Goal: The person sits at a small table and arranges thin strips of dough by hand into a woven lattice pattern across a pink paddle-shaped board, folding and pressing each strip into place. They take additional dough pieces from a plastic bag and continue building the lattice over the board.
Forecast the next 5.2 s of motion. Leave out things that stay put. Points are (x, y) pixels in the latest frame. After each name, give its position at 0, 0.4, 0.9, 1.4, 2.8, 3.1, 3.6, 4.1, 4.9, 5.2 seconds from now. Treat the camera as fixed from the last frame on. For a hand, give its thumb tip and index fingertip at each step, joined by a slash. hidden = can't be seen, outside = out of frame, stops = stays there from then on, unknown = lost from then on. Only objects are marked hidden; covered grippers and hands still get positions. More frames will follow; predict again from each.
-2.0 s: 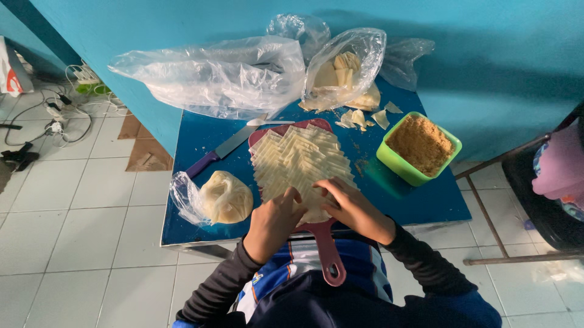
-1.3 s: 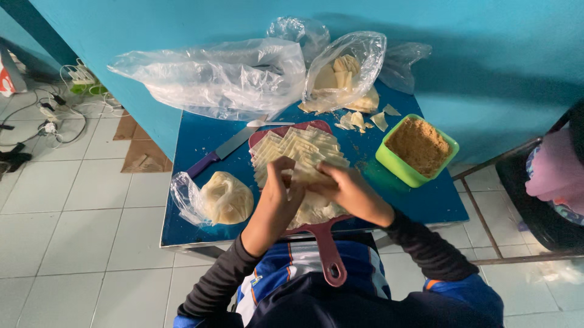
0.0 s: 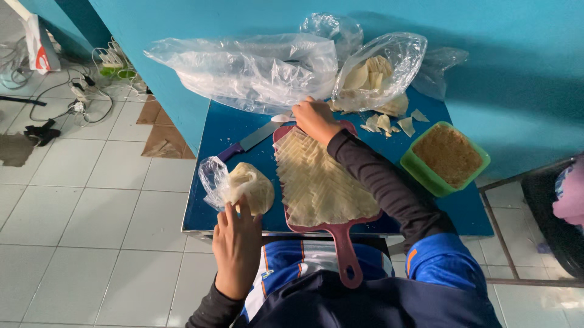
small white plastic spoon: (288, 118) (295, 114) (339, 138) (349, 148) (358, 170) (355, 173) (344, 181) (343, 182) (349, 179) (353, 171)
small plastic bag of pale paste: (243, 189) (242, 185) (241, 182) (239, 184) (241, 187) (241, 189) (248, 190) (253, 188) stops
left hand: (258, 215)/(242, 193) (255, 204)/(253, 191) (278, 188)/(261, 168) (259, 183)/(254, 174) (274, 197)/(270, 185) (278, 202)/(281, 187) (300, 196)/(297, 190) (312, 190)/(307, 187) (311, 191)/(323, 186) (314, 189)/(326, 185)
right hand: (292, 112)/(295, 113) (298, 108)/(301, 108) (341, 150)/(343, 143) (355, 158)/(356, 152) (362, 178)/(359, 175) (360, 182)/(360, 181) (351, 190)/(347, 190) (349, 191)/(344, 190) (354, 190)/(353, 184) (360, 178)/(355, 175)

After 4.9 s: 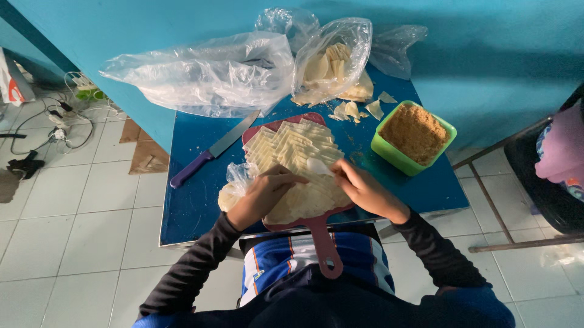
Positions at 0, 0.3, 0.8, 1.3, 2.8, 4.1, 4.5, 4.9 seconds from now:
small white plastic spoon: (327, 170) (328, 162) (306, 171) (307, 171) (309, 172) (315, 180) (317, 179) (320, 169)
left hand: (293, 186)/(305, 180) (296, 185)/(307, 179) (293, 178)/(296, 174) (295, 177)/(296, 173) (290, 174)/(292, 169) (281, 223)/(282, 209) (314, 227)/(312, 205) (312, 228)/(312, 206)
right hand: (335, 180)/(334, 174) (338, 168)/(333, 165) (321, 168)/(312, 162) (321, 167)/(310, 162) (328, 170)/(316, 169) (332, 178)/(321, 174) (332, 178)/(323, 174) (332, 169)/(328, 164)

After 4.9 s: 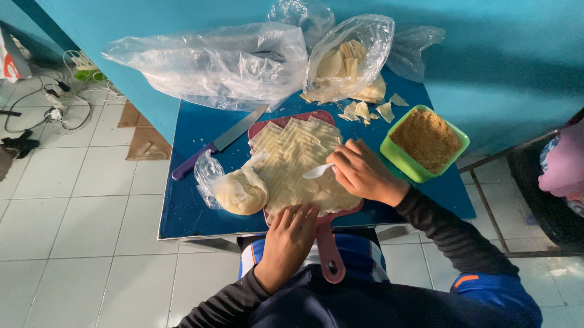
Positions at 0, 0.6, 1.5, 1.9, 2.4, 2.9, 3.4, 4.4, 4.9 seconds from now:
small white plastic spoon: (324, 169) (326, 186) (324, 170) (334, 168) (322, 172) (325, 159) (326, 172) (317, 163) (321, 146)
right hand: (336, 169)/(333, 164) (337, 186)/(333, 181) (333, 174)/(330, 167) (344, 168)/(345, 167) (335, 179)/(330, 173) (332, 163)/(334, 159) (340, 178)/(336, 174) (332, 172)/(326, 166) (332, 153)/(328, 148)

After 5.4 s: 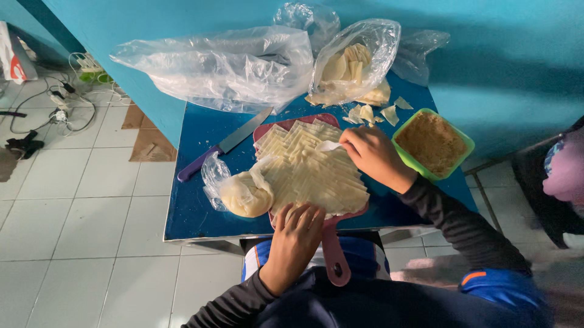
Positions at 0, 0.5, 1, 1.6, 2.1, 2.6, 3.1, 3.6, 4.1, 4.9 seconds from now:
small white plastic spoon: (337, 145) (327, 154) (326, 170) (315, 161) (317, 145) (318, 134) (331, 135) (319, 138) (317, 123) (315, 130)
right hand: (342, 144)/(346, 142) (334, 154)/(334, 149) (334, 172)/(335, 167) (329, 167)/(322, 160) (327, 151)/(324, 144) (326, 136)/(326, 132) (335, 134)/(338, 131) (323, 139)/(325, 135) (321, 124)/(322, 120) (319, 129)/(321, 125)

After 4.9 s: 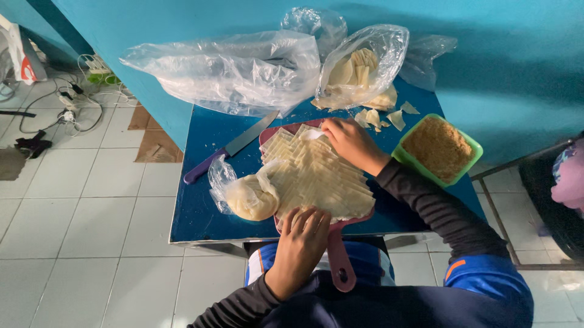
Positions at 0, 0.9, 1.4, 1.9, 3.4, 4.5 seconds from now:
small white plastic spoon: (320, 134) (321, 118) (320, 125) (314, 124) (323, 143) (329, 165)
right hand: (324, 133)/(326, 129) (327, 117)/(328, 113) (326, 125)/(329, 121) (319, 123)/(321, 121) (329, 142)/(329, 138) (338, 165)/(337, 158)

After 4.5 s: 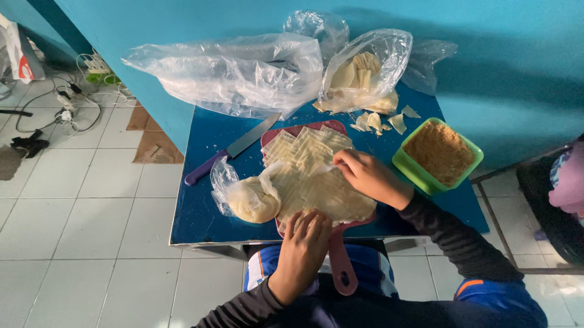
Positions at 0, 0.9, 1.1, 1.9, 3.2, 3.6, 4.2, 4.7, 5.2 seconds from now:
small white plastic spoon: (330, 168) (327, 148) (327, 135) (242, 127) stops
small plastic bag of pale paste: (248, 197) (248, 197) (248, 197) (240, 197) (229, 195) stops
green tub of brown filling: (438, 156) (438, 156) (438, 156) (438, 156) (429, 156) (421, 164) stops
left hand: (326, 239)/(328, 218) (325, 238)/(327, 216) (324, 238)/(328, 219) (254, 209)/(238, 193) (282, 222)/(277, 213) (297, 227)/(297, 217) (296, 226)/(296, 216) (300, 225)/(297, 211) (316, 225)/(307, 211)
right hand: (339, 167)/(338, 161) (335, 150)/(335, 144) (338, 138)/(339, 133) (248, 122)/(247, 118) (466, 146)/(465, 146) (457, 168)/(465, 171) (413, 181)/(414, 177) (409, 163)/(410, 162) (322, 213)/(321, 207)

